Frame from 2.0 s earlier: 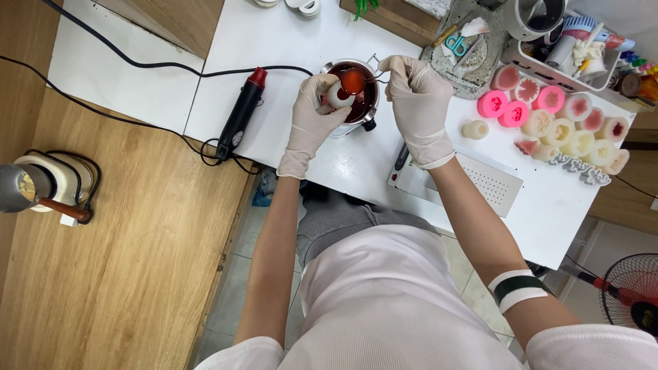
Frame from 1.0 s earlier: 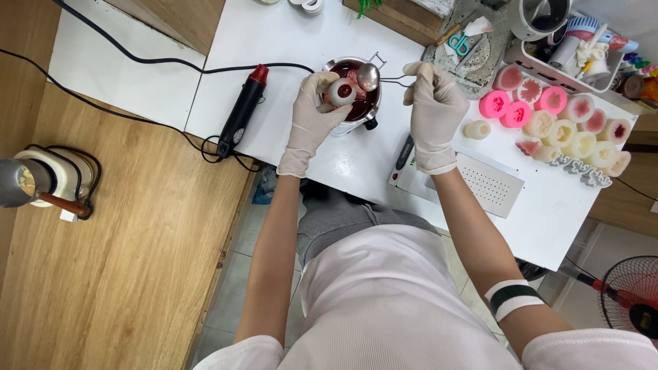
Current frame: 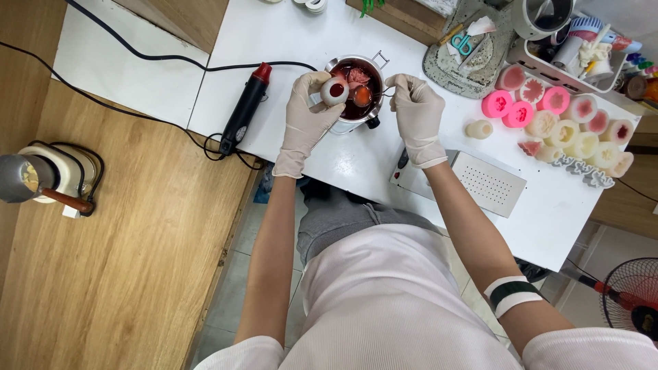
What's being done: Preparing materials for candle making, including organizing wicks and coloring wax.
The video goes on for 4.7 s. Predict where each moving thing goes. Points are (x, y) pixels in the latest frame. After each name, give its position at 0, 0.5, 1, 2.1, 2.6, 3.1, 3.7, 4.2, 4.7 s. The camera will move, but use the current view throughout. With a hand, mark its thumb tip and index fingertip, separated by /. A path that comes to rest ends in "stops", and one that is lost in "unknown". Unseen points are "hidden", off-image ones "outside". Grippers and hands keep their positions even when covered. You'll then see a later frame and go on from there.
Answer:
translucent silicone candle mold: (334, 91) (337, 91) (340, 90) (340, 86) (347, 83) (369, 66) (371, 53) (377, 55) (380, 54)
metal spoon: (380, 94) (374, 74) (368, 70) (360, 104) (365, 85) stops
left hand: (344, 108)/(327, 78) (348, 107)/(332, 75) (350, 106)/(335, 75) (347, 105)/(332, 72) (353, 102)/(340, 67) (370, 93)/(366, 45) (372, 82)/(367, 29) (376, 83)/(375, 30) (379, 83)/(378, 30)
right hand: (397, 78)/(388, 85) (401, 56)/(390, 65) (378, 75)/(378, 71) (372, 111)/(370, 99) (397, 116)/(405, 92) (492, 88)/(495, 74) (499, 74)/(502, 69) (447, 43)/(456, 40) (452, 48)/(458, 41)

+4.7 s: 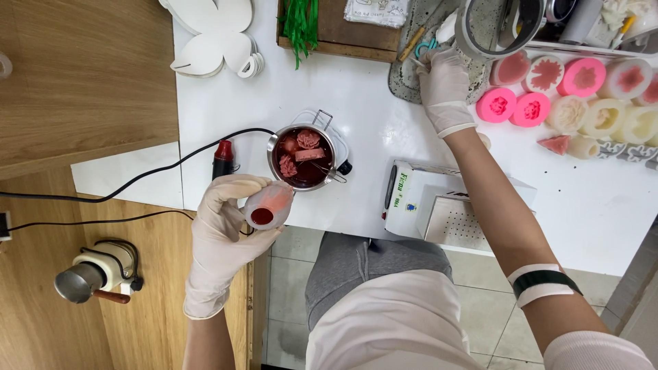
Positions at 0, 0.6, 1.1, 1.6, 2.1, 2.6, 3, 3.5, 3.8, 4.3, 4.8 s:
translucent silicone candle mold: (269, 206) (284, 214) (322, 224) (434, 214) (473, 215) (484, 215) (485, 215) (485, 221) (477, 221) (468, 226) (476, 241)
small clear plastic scraper: hidden hidden hidden hidden hidden hidden hidden hidden (512, 249) (521, 231) (485, 218)
left hand: (281, 230)/(254, 190) (293, 237)/(276, 196) (327, 248)/(315, 207) (429, 237)/(435, 198) (466, 233)/(475, 204) (483, 232)/(486, 203) (484, 231)/(489, 203) (482, 237)/(487, 203) (485, 239)/(473, 201) (481, 233)/(468, 208) (485, 250)/(478, 224)
right hand: (421, 67)/(426, 58) (404, 143)/(406, 138) (419, 212)/(420, 204) (488, 262)/(489, 256) (482, 253)/(480, 244) (479, 243)/(480, 237) (477, 241)/(477, 233) (482, 253)/(483, 247) (513, 255)/(515, 248) (525, 238)/(522, 228) (491, 227)/(488, 216)

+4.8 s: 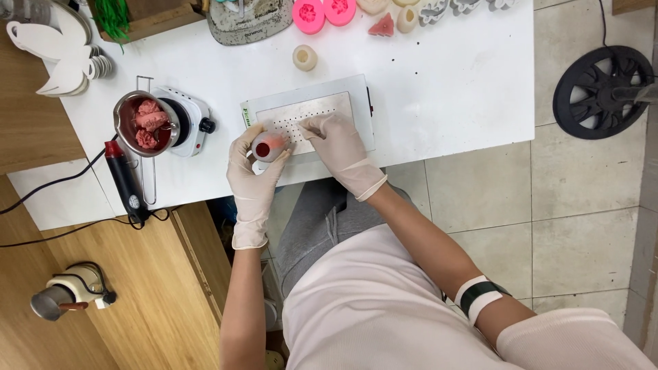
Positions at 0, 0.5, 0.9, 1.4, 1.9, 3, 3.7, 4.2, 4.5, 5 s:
translucent silicone candle mold: (268, 146) (259, 149) (259, 149) (259, 149) (260, 143) (262, 134) (260, 134) (261, 135) (259, 135) (255, 133)
small clear plastic scraper: (296, 125) (287, 127) (282, 136) (285, 137) (285, 133) (292, 131) (292, 130) (292, 130) (292, 131) (302, 126)
left hand: (287, 153)/(260, 127) (281, 156)/(255, 129) (281, 155)/(255, 128) (281, 154)/(256, 128) (281, 150)/(257, 122) (283, 141)/(257, 114) stops
right hand: (305, 132)/(304, 123) (296, 127)/(296, 121) (289, 135)/(288, 129) (291, 137)/(288, 130) (291, 135)/(291, 129) (299, 134)/(296, 126) (299, 135)/(296, 128) (298, 134)/(295, 128) (297, 134)/(295, 127) (309, 129)/(313, 122)

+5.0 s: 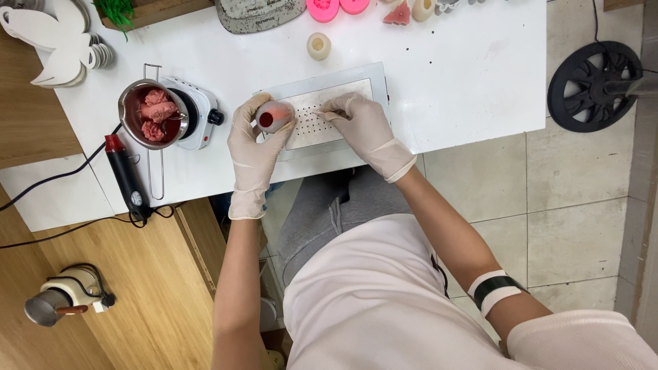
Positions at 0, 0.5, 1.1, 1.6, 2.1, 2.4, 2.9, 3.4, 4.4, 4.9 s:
small clear plastic scraper: (316, 113) (312, 111) (319, 109) (312, 130) (316, 138) (316, 142) (309, 138) (307, 142) (325, 144) (335, 144)
left hand: (293, 126)/(267, 96) (295, 130)/(277, 100) (297, 133)/(284, 102) (298, 132)/(287, 98) (290, 153)/(265, 125) (305, 157)/(289, 135) (267, 142)/(310, 158) (278, 99)/(305, 159) (306, 127)/(309, 159) (321, 145)/(297, 164)
right hand: (323, 116)/(326, 109) (319, 112)/(318, 107) (326, 113)/(325, 104) (323, 138)/(312, 128) (319, 142)/(318, 135) (315, 142)/(320, 140) (311, 143)/(316, 140) (307, 144)/(314, 143) (326, 149)/(335, 143) (337, 149)/(348, 146)

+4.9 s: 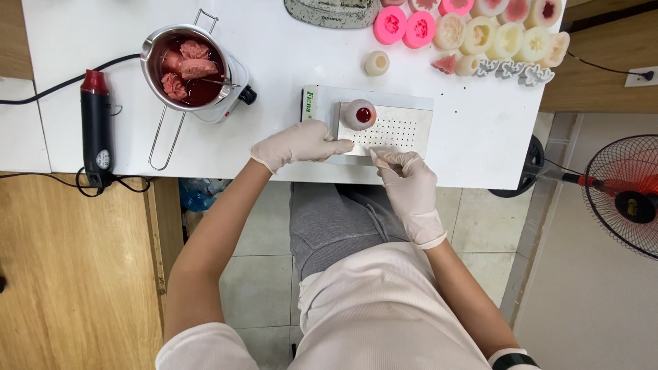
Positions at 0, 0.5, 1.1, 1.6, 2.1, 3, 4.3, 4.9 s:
left hand: (352, 151)/(315, 163) (326, 145)/(300, 171) (181, 64)/(171, 66) (186, 65)/(172, 73) (299, 128)/(298, 114) (346, 146)/(335, 133) (326, 128)/(350, 146) (191, 85)/(194, 72)
right hand: (376, 160)/(384, 159) (379, 161)/(382, 158) (374, 159)/(382, 155) (378, 155)/(386, 151) (384, 152)/(383, 148) (391, 154)/(390, 149) (384, 155)/(383, 153) (211, 79)/(208, 72)

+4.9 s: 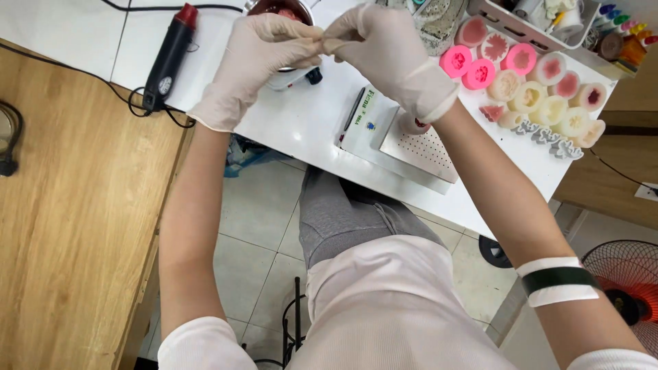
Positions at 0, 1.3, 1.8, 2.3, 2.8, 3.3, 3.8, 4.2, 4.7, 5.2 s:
translucent silicone candle mold: (413, 123) (413, 123) (430, 129) (436, 136) (440, 137) (443, 137) (442, 137) (442, 137) (434, 138) (428, 139)
small clear plastic scraper: hidden (444, 118) (443, 115) (437, 129) (439, 127) (438, 127) (438, 138) (437, 145) (449, 134) (447, 139)
left hand: (312, 43)/(316, 34) (412, 156)/(417, 104) (414, 148)/(416, 110) (421, 155)/(421, 110) (422, 155)/(434, 119) (424, 156)/(438, 121) (425, 157)/(438, 120) (426, 157)/(438, 120) (423, 157)/(430, 115) (416, 154)/(425, 118)
right hand: (331, 44)/(328, 38) (466, 118)/(463, 115) (456, 126)/(455, 116) (444, 134)/(443, 121) (449, 133)/(444, 120) (449, 137)/(446, 124) (447, 143)/(445, 131) (443, 149)/(443, 139) (459, 142)/(459, 132) (459, 142)/(461, 134)

